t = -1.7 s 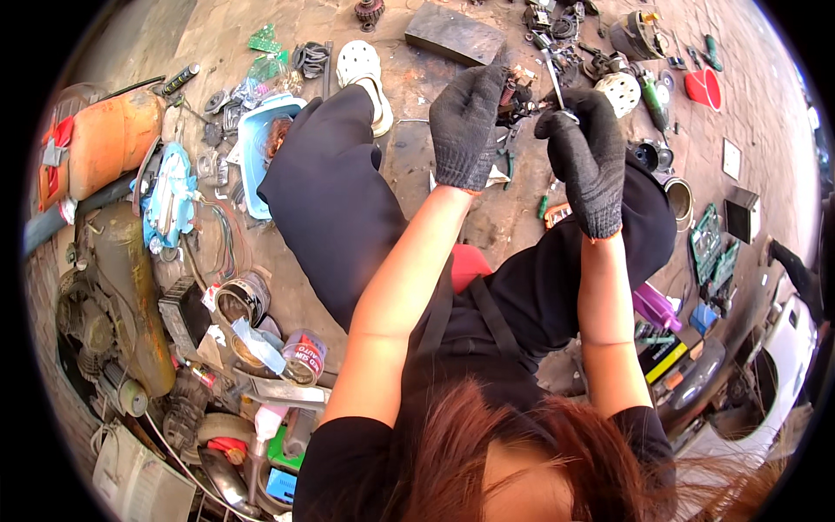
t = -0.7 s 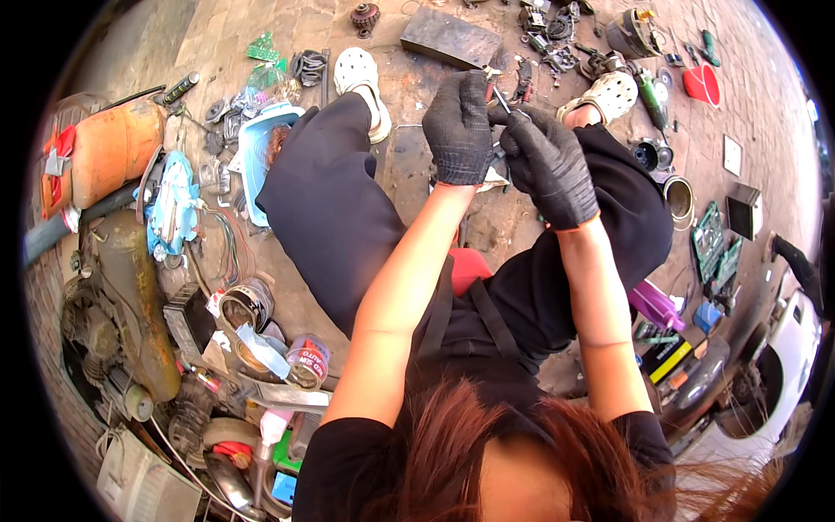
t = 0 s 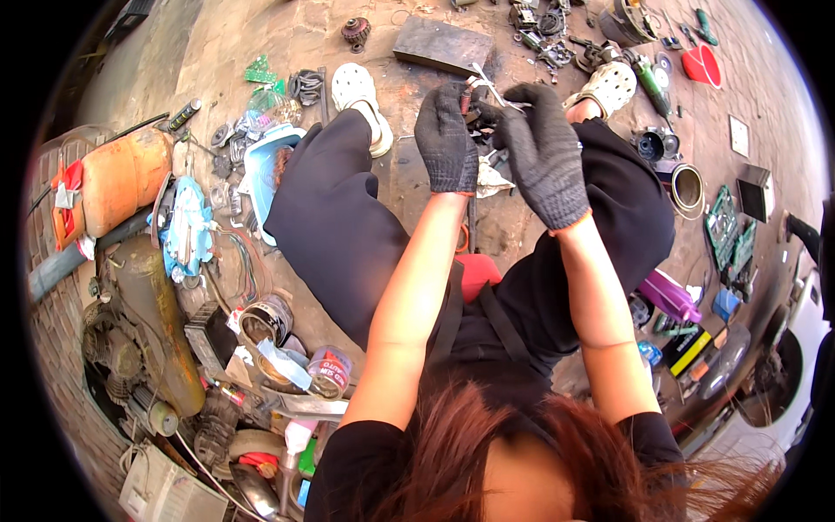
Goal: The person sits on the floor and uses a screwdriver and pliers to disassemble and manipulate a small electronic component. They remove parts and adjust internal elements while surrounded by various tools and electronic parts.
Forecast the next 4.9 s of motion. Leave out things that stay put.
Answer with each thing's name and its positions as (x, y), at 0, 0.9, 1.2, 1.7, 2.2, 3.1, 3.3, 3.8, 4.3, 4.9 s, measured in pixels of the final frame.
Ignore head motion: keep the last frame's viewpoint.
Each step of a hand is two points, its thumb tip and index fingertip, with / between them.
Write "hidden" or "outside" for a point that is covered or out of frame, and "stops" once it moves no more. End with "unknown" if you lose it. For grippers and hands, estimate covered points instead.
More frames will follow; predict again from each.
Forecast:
small electronic component with copper coil: (475, 104) (473, 116) (472, 123) (468, 125) (470, 128) (454, 146) (453, 143) (449, 149) (450, 142) (454, 141)
small green-handled screwdriver: (501, 99) (508, 113) (505, 115) (501, 116) (500, 121) (496, 137) (488, 134) (488, 139) (498, 136) (498, 136)
left hand: (444, 90)/(461, 89) (447, 92)/(466, 93) (457, 96)/(467, 101) (450, 93)/(459, 100) (457, 97)/(459, 102) (435, 111)/(447, 123) (437, 110)/(448, 118) (436, 117)/(450, 122) (439, 108)/(456, 110) (437, 103)/(453, 105)
right hand: (505, 113)/(510, 100) (525, 136)/(528, 120) (529, 137)/(526, 123) (525, 135)/(522, 118) (510, 136)/(516, 123) (512, 148)/(506, 139) (506, 145)/(505, 138) (504, 151)/(502, 139) (515, 150)/(512, 138) (511, 142)/(500, 135)

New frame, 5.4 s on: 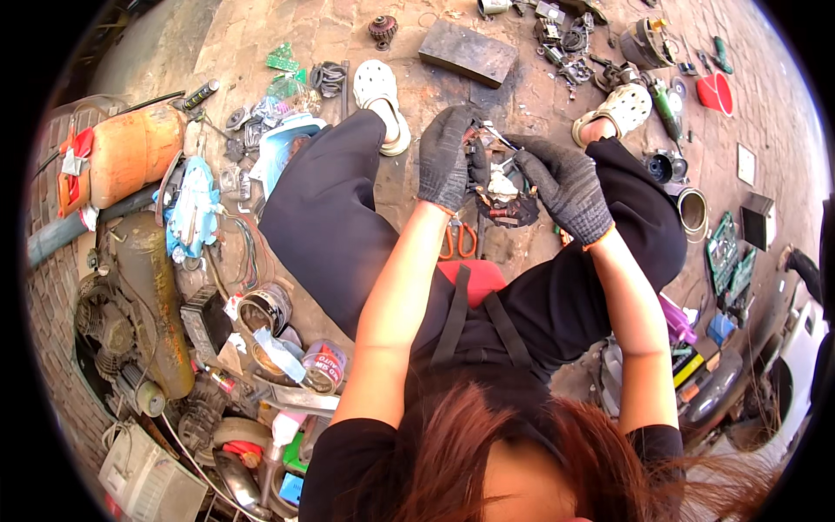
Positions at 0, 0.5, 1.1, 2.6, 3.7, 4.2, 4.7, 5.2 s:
small electronic component with copper coil: (478, 144) (473, 146) (474, 139) (454, 138) (460, 127) (475, 140) (509, 172) (501, 188)
small green-handled screwdriver: (510, 145) (498, 146) (512, 143) (542, 114) (508, 237) stops
teal-handled long-nose pliers: (529, 178) (529, 178) (529, 178) (529, 178) (523, 156) (609, 208) (544, 263) (562, 287)
left hand: (461, 110)/(478, 119) (463, 117)/(479, 124) (458, 105)/(474, 115) (443, 107)/(447, 110) (438, 110)/(447, 111) (457, 111)/(472, 117) (507, 138)/(520, 149) (528, 157)/(524, 170)
right hand: (522, 157)/(511, 141) (517, 174)/(505, 139) (526, 152)/(510, 136) (535, 133)/(543, 117) (516, 167)/(518, 175) (581, 216)/(574, 210) (545, 227)/(539, 226) (580, 270)/(590, 252)

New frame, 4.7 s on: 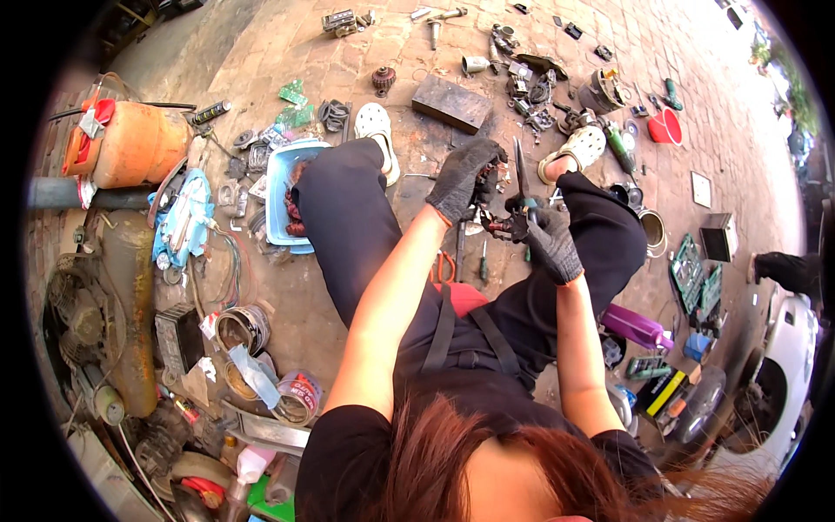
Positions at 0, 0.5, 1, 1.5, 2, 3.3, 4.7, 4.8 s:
small electronic component with copper coil: (489, 175) (484, 184) (476, 222) (479, 214) (488, 216) (480, 177) stops
teal-handled long-nose pliers: (524, 198) (549, 218) (550, 239) (543, 234) (550, 225) (514, 189) (538, 202) (539, 200)
left hand: (487, 147)/(497, 158) (504, 156)/(500, 170) (519, 208)/(505, 214) (511, 195)/(494, 201) (514, 198)/(501, 199) (474, 162)/(474, 174) (471, 146)/(470, 162) (468, 145)/(470, 163)
right hand: (519, 219)/(514, 224) (552, 249)/(559, 237) (573, 264)/(577, 252) (569, 263)/(564, 244) (571, 245)/(565, 224) (536, 208)/(538, 193) (559, 210)/(563, 198) (560, 215)/(563, 200)

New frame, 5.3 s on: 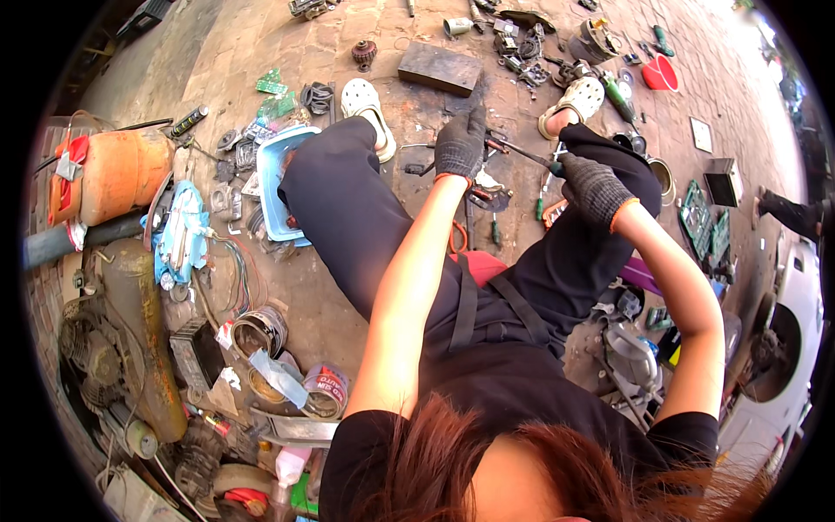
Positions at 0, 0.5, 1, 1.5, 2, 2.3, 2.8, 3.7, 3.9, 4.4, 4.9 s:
small electronic component with copper coil: (492, 141) (496, 145) (501, 151) (498, 151) (500, 165) (495, 157) (512, 142) (502, 146) (505, 152) (506, 161) (522, 153)
teal-handled long-nose pliers: (548, 166) (542, 194) (537, 226) (542, 221) (528, 201) (521, 193) (518, 183) (519, 191) (520, 198) (525, 208) (532, 200)
left hand: (478, 107)/(475, 126) (491, 115)/(494, 130) (492, 115)/(507, 125) (497, 118)/(505, 125) (507, 129)/(500, 129) (496, 115)/(491, 118) (504, 121)/(495, 122) (495, 120)/(491, 140) (500, 119)/(499, 147) (501, 124)/(509, 152) (529, 176)/(516, 128)
right hand: (565, 184)/(565, 171) (547, 224)/(538, 206) (557, 256)/(527, 246) (545, 247)/(516, 220) (531, 227)/(523, 191) (513, 212)/(514, 198) (500, 202)/(504, 187) (503, 209)/(511, 194) (508, 221)/(504, 214) (526, 227)/(515, 217) (517, 211)/(516, 214)

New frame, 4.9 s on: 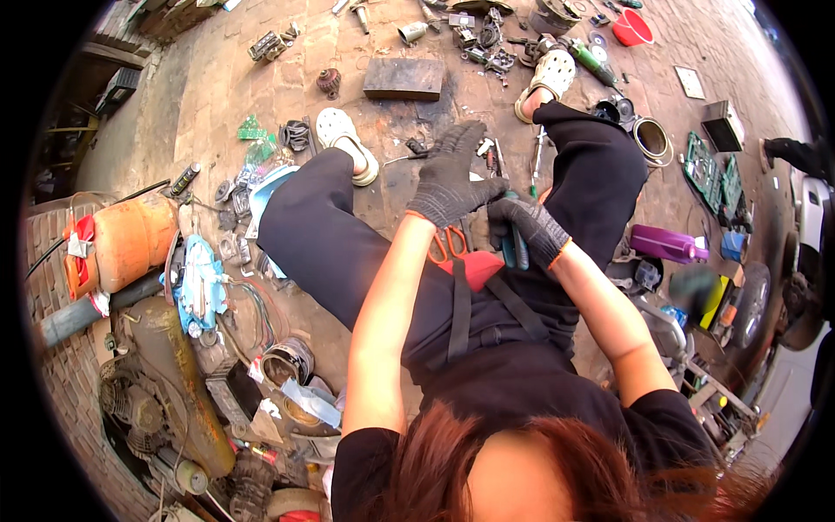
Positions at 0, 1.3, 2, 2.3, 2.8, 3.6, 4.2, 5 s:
small electronic component with copper coil: (487, 150) (473, 165) (470, 148) (467, 144) (465, 149) (434, 150) (425, 135) (492, 180)
teal-handled long-nose pliers: (508, 196) (518, 201) (489, 189) (486, 190) (491, 193) (459, 167) (460, 154) (540, 67)
left hand: (499, 172)/(476, 126) (470, 180)/(481, 131) (467, 159)/(464, 118) (463, 155)/(458, 117) (451, 158)/(465, 125) (428, 154)/(427, 132) (429, 139)/(428, 130) (463, 184)/(464, 180)
right hand: (494, 211)/(494, 213) (516, 226)/(520, 218) (476, 205)/(473, 207) (477, 205)/(467, 210) (484, 214)/(486, 209) (476, 184)/(476, 163) (458, 177)/(471, 161) (534, 74)/(514, 67)

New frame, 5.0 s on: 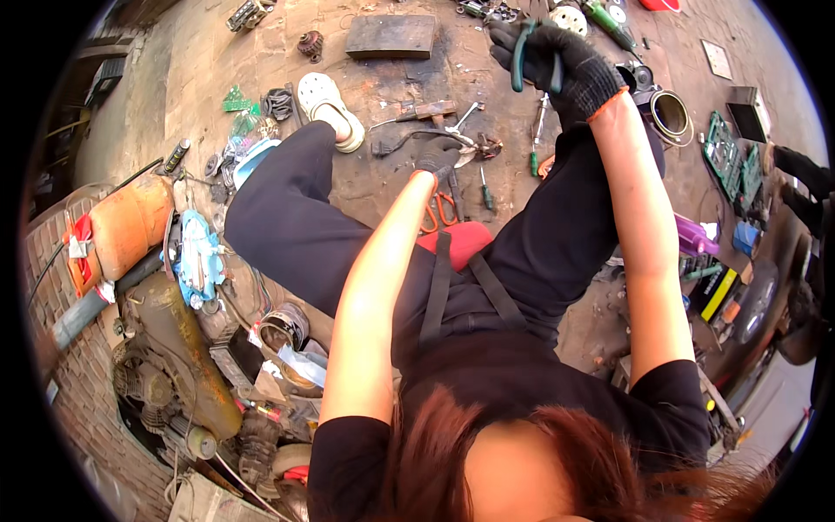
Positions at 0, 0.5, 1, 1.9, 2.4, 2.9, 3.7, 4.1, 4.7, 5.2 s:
small electronic component with copper coil: (487, 146) (489, 157) (460, 143) (414, 168) (376, 165) (379, 156) (397, 164) (417, 151) (487, 137) (493, 104)
teal-handled long-nose pliers: (538, 29) (536, 17) (470, 81) (465, 135) (465, 164) (496, 174) (471, 204) (474, 217) (520, 212) (513, 199)
left hand: (454, 151)/(456, 145) (480, 157)/(471, 154) (449, 155)/(444, 134) (411, 179)/(412, 172) (358, 164)/(369, 195) (365, 166)/(387, 188) (415, 193)/(407, 182) (429, 199)/(410, 163) (494, 145)/(474, 113) (475, 103)/(466, 92)
right hand: (528, 37)/(506, 28) (520, 34)/(510, 29) (459, 105)/(467, 87) (445, 157)/(455, 142) (443, 187)/(453, 168) (492, 205)/(475, 176) (488, 239)/(472, 203) (478, 249)/(462, 229) (564, 242)/(538, 258) (529, 221)/(507, 215)

